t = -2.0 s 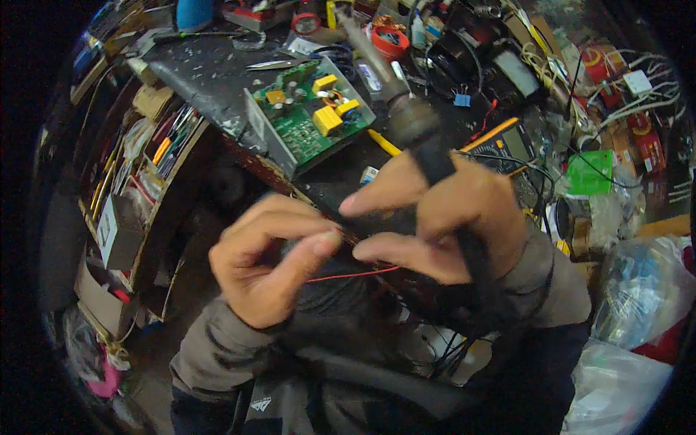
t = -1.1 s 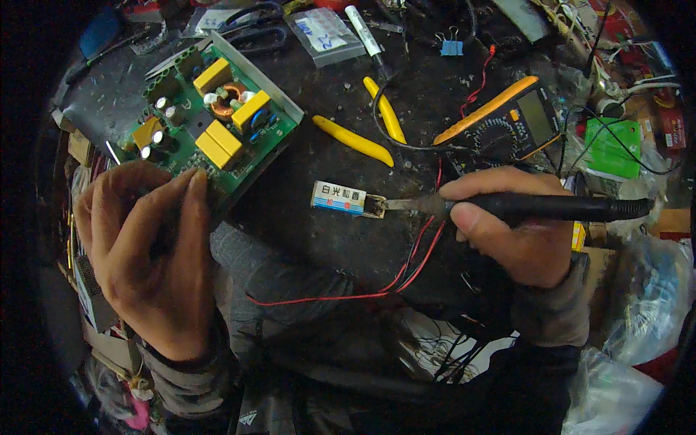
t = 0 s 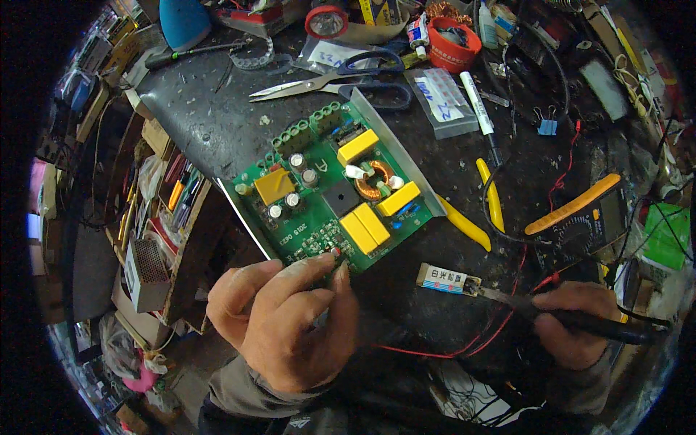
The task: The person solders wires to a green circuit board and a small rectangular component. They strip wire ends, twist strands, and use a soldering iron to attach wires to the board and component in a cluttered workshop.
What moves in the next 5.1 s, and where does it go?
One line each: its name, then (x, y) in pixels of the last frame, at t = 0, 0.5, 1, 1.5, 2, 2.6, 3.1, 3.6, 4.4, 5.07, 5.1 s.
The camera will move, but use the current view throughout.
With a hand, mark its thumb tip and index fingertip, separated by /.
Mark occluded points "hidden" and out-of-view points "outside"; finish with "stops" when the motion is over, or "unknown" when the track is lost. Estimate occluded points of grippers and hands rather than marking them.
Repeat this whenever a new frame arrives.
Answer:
soldering iron with black handle: (546, 313) (584, 311) (583, 232) (546, 236) (508, 195) (446, 113) (412, 164) (349, 156) (267, 171) stops
green circuit board in metal chassis: (332, 190) (330, 192) (325, 205) (330, 210) (328, 209) (325, 212) (319, 212) (321, 217) (315, 221) stops
tiny red-topped component: (337, 253) (341, 251) (316, 258) (327, 264) (329, 270) (321, 273) (312, 278) (311, 275) (300, 275) stops
left hand: (332, 272)/(330, 296) (328, 268)/(322, 280) (309, 277)/(299, 290) (320, 289)/(308, 298) (317, 294)/(307, 302) (313, 292)/(307, 307) (305, 286)/(300, 316) (301, 289)/(296, 323) (298, 277)/(282, 327) (298, 278)/(276, 319) (298, 278)/(275, 318)
right hand: (534, 326)/(541, 300) (586, 325)/(587, 300) (606, 353)/(608, 269) (625, 316)/(605, 197) (597, 192)/(564, 154) outside/(462, 64) (426, 47)/(437, 89) (334, 114)/(365, 117) (299, 138)/(328, 131) stops

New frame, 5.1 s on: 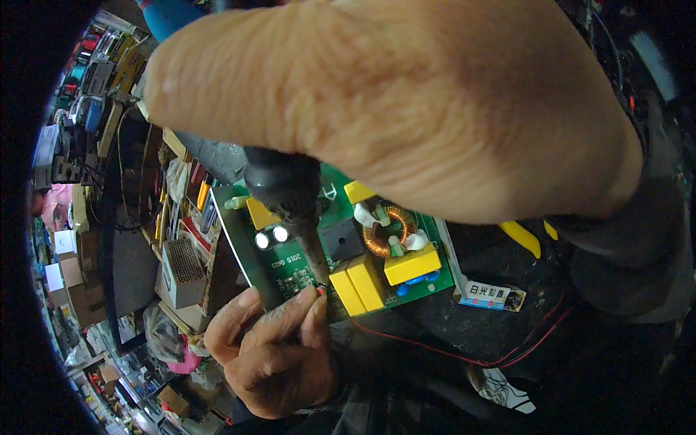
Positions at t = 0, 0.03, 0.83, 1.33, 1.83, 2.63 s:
soldering iron with black handle: (283, 176) (283, 178) (297, 182) (302, 171) (330, 63) (616, 304)
green circuit board in metal chassis: (332, 231) (332, 230) (333, 233) (336, 231) (339, 222) (332, 202)
tiny red-topped component: (321, 290) (321, 290) (321, 290) (323, 290) (325, 285) (309, 255)
left hand: (319, 292)/(292, 340) (319, 292)/(292, 339) (323, 291)/(282, 341) (323, 291)/(289, 342) (321, 294)/(296, 331) (296, 266)/(264, 303)
right hand: (312, 136)/(347, 119) (312, 136)/(347, 119) (314, 141)/(348, 119) (319, 136)/(353, 115) (321, 114)/(358, 92) (597, 320)/(597, 292)

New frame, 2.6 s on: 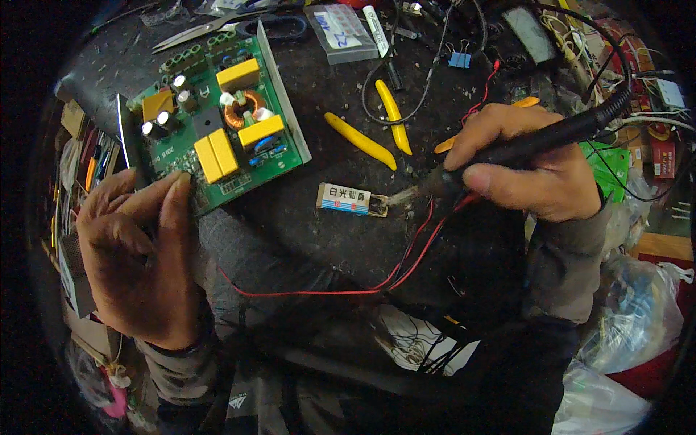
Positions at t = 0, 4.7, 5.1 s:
soldering iron with black handle: (484, 169) hidden outside
green circuit board in metal chassis: (207, 120) (201, 127) (186, 144)
left hand: (173, 192)/(144, 226) (177, 224)/(133, 221) (192, 254)/(112, 186)

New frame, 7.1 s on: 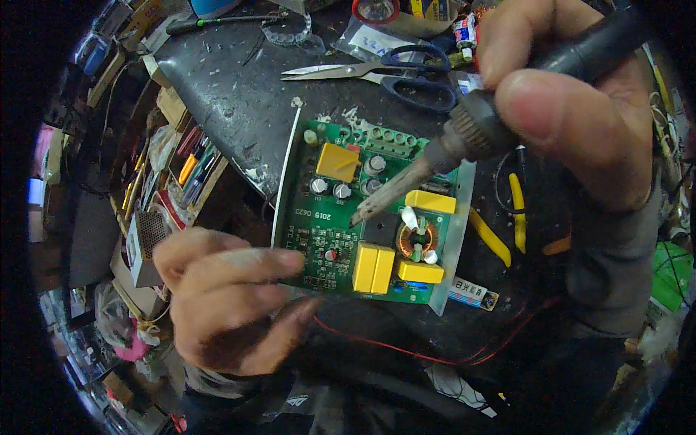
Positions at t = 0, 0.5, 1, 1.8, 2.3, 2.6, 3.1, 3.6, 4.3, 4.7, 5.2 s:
soldering iron with black handle: (502, 111) (453, 147) (436, 157) (425, 150) (425, 157) (551, 53) (594, 10) (601, 24) (612, 34) (611, 32) hidden
left hand: (309, 298)/(275, 287) (309, 264)/(301, 281) (309, 263)/(299, 278) (312, 265)/(301, 279) (311, 272)/(305, 285) (320, 277)/(314, 287) (333, 304)/(231, 249) (342, 295)/(285, 247) (340, 303)/(285, 260) (337, 301)/(279, 256) (336, 290)/(273, 231)
right hand: (551, 93)/(530, 80) (492, 147)/(478, 115) (475, 152)/(458, 118) (466, 145)/(441, 109) (475, 140)/(438, 103) (597, 54)/(536, 29) (622, 13)/outside unknown

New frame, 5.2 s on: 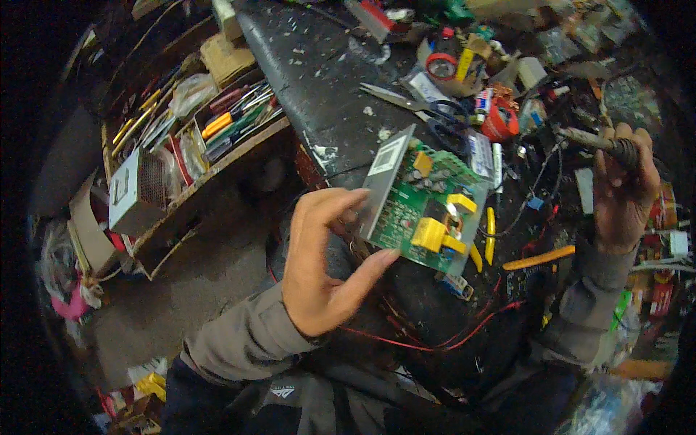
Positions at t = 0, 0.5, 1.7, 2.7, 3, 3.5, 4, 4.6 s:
soldering iron with black handle: (624, 150) (631, 255) (580, 237) (625, 174) (683, 208) hidden hidden hidden
thin black cable with plug: hidden hidden hidden hidden (499, 97) (595, 434) outside (528, 434)
left hand: (381, 256)/(358, 196) (231, 266)/(219, 232) (355, 78)/(341, 65) (354, 15)/(358, 2) (448, 129)/(503, 89) (463, 427)/outside outside outside/(495, 403)
right hand: (645, 151)/(630, 144) (622, 242)/(622, 205) (544, 246)/(544, 235) (634, 150)/(612, 134) (658, 201)/(641, 172) unknown

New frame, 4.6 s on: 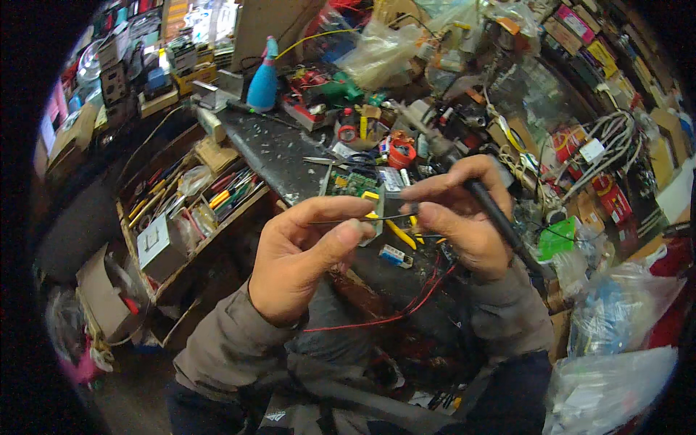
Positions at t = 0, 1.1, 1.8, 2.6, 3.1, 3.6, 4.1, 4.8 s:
soldering iron with black handle: (452, 158) (495, 123) (482, 115) hidden hidden hidden hidden hidden
thin black cable with plug: (389, 216) (240, 308) (241, 317) (234, 347) (203, 370) (184, 354) (190, 361) (186, 374)
long red wire: (381, 321) (381, 321) (381, 321) (306, 335) (297, 351) (294, 351) (302, 356) (303, 366)
left hand: (351, 232)/(361, 206) (226, 296)/(231, 302) (226, 308)/(231, 313) (232, 350)/(242, 343) (192, 370)/(200, 363) (169, 355)/(176, 348) (173, 361)/(179, 352) (167, 372)/(176, 368)
right hand: (423, 211)/(445, 175) (499, 113)/(492, 125) (424, 141)/(421, 145) (394, 146)/(386, 129) (405, 146)/(402, 134) (410, 159)/(405, 152) (426, 155)/(429, 153) (463, 73)/(452, 73)

